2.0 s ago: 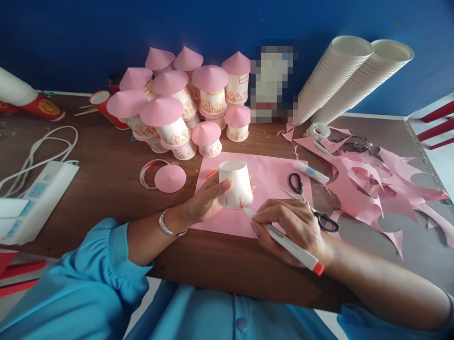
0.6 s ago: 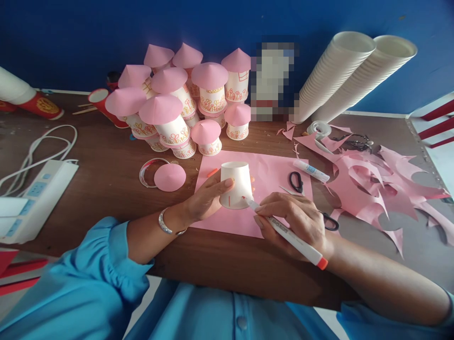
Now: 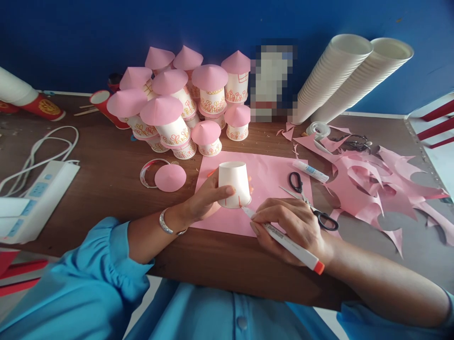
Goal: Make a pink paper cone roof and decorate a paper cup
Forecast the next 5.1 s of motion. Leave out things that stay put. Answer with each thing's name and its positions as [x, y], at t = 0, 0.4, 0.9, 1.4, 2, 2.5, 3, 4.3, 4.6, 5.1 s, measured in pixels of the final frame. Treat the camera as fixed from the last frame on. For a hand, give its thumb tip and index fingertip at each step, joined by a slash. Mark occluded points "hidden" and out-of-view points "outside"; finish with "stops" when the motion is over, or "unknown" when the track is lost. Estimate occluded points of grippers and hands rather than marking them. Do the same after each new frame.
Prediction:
white marker with orange end: [284, 241] [296, 240] [293, 236] [288, 233] [287, 245] [292, 236] [289, 235] [294, 243] [291, 239] [286, 235]
left hand: [235, 185]/[247, 176] [231, 176]/[243, 173] [233, 179]/[248, 174] [235, 181]/[250, 174] [238, 186]/[248, 178] [233, 177]/[248, 170] [234, 179]/[249, 173] [232, 177]/[247, 164] [232, 177]/[248, 166] [233, 180]/[249, 170]
right hand: [258, 218]/[256, 227] [265, 214]/[264, 223] [263, 211]/[261, 219] [261, 211]/[259, 218] [260, 221]/[257, 231] [262, 210]/[263, 221] [261, 210]/[261, 218] [264, 216]/[262, 226] [262, 213]/[261, 224] [260, 212]/[258, 221]

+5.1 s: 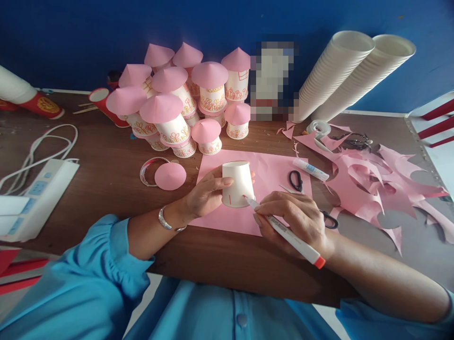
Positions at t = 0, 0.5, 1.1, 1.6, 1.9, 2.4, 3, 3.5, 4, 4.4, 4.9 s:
white paper cup with orange drawings: [237, 184] [236, 184] [236, 182] [238, 182] [239, 184] [239, 184] [236, 179] [243, 180] [242, 176] [242, 178] [244, 179]
white marker with orange end: [286, 232] [283, 239] [292, 245] [289, 239] [287, 238] [283, 242] [283, 196] [275, 186] [302, 233] [291, 233] [288, 232]
left hand: [233, 178]/[249, 168] [231, 177]/[248, 165] [233, 176]/[244, 156] [235, 177]/[247, 165] [236, 179]/[248, 165] [236, 179]/[248, 165] [231, 171]/[242, 162] [244, 204]/[254, 176] [249, 206]/[249, 176] [253, 208]/[249, 179] [255, 209]/[249, 181]
right hand: [260, 210]/[258, 218] [258, 212]/[259, 225] [263, 221]/[261, 230] [260, 213]/[259, 222] [259, 213]/[259, 220] [259, 214]/[259, 227] [255, 200]/[262, 177] [247, 202]/[260, 170] [274, 213]/[263, 207] [265, 211]/[262, 216] [264, 208]/[261, 213]

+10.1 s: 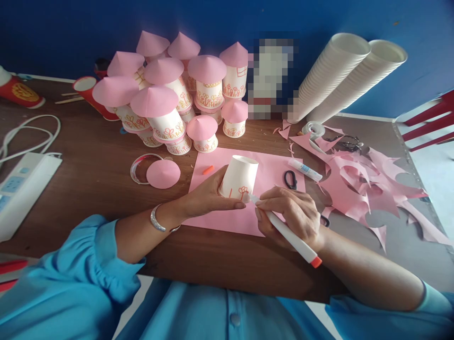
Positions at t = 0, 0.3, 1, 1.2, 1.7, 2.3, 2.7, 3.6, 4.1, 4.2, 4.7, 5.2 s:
white marker with orange end: [284, 230] [283, 231] [283, 232] [283, 232] [294, 226] [284, 234] [290, 235] [289, 236] [280, 236] [280, 236] [288, 236] [289, 235]
left hand: [249, 206]/[244, 179] [250, 207]/[245, 178] [250, 206]/[244, 180] [249, 207]/[245, 180] [244, 202]/[247, 173] [245, 205]/[250, 181] [244, 204]/[249, 177] [239, 202]/[246, 173] [248, 212]/[248, 178] [249, 210]/[246, 178] [240, 204]/[248, 177] [235, 198]/[248, 182]
right hand: [261, 203]/[258, 212] [260, 204]/[257, 212] [259, 205]/[257, 214] [258, 205]/[255, 214] [266, 210]/[272, 203] [259, 213]/[258, 214] [263, 208]/[261, 214] [262, 211]/[261, 216] [256, 216]/[253, 218] [256, 217]/[252, 219] [262, 214]/[259, 217] [264, 212]/[261, 215]

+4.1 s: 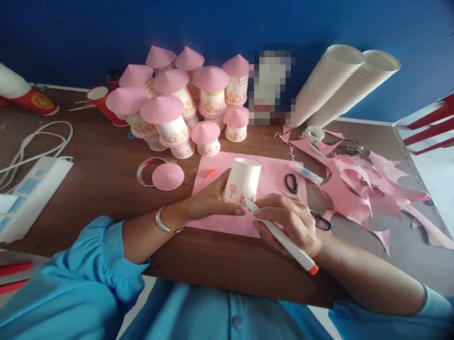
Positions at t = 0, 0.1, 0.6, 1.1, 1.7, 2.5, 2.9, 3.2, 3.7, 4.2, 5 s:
left hand: [249, 213]/[249, 181] [250, 212]/[247, 180] [242, 205]/[249, 179] [237, 200]/[249, 185] [241, 204]/[251, 180] [241, 205]/[249, 181] stops
right hand: [257, 218]/[254, 219] [257, 218]/[253, 220] [263, 215]/[260, 217] [265, 213]/[262, 216] [264, 211]/[260, 215] stops

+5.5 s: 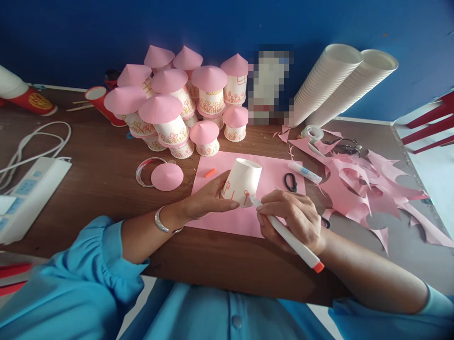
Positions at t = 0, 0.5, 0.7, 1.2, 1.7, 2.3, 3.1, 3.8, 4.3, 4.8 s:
white marker with orange end: [286, 233] [288, 232] [287, 233] [288, 230] [286, 233] [286, 234] [287, 239] [283, 234] [284, 235] [288, 222]
left hand: [244, 206]/[248, 187] [243, 206]/[247, 184] [243, 206]/[247, 184] [241, 205]/[248, 183] [241, 203]/[246, 183] [241, 204]/[247, 182] [243, 204]/[247, 185] [243, 205]/[247, 183] [243, 205]/[246, 184] [238, 198]/[250, 178]
right hand: [263, 209]/[259, 214] [264, 205]/[260, 211] [264, 206]/[260, 212] [266, 204]/[264, 211] [263, 206]/[261, 214] [265, 206]/[260, 215] [263, 212]/[259, 221] [260, 208]/[257, 215] [261, 207]/[257, 216] [264, 210]/[265, 202]

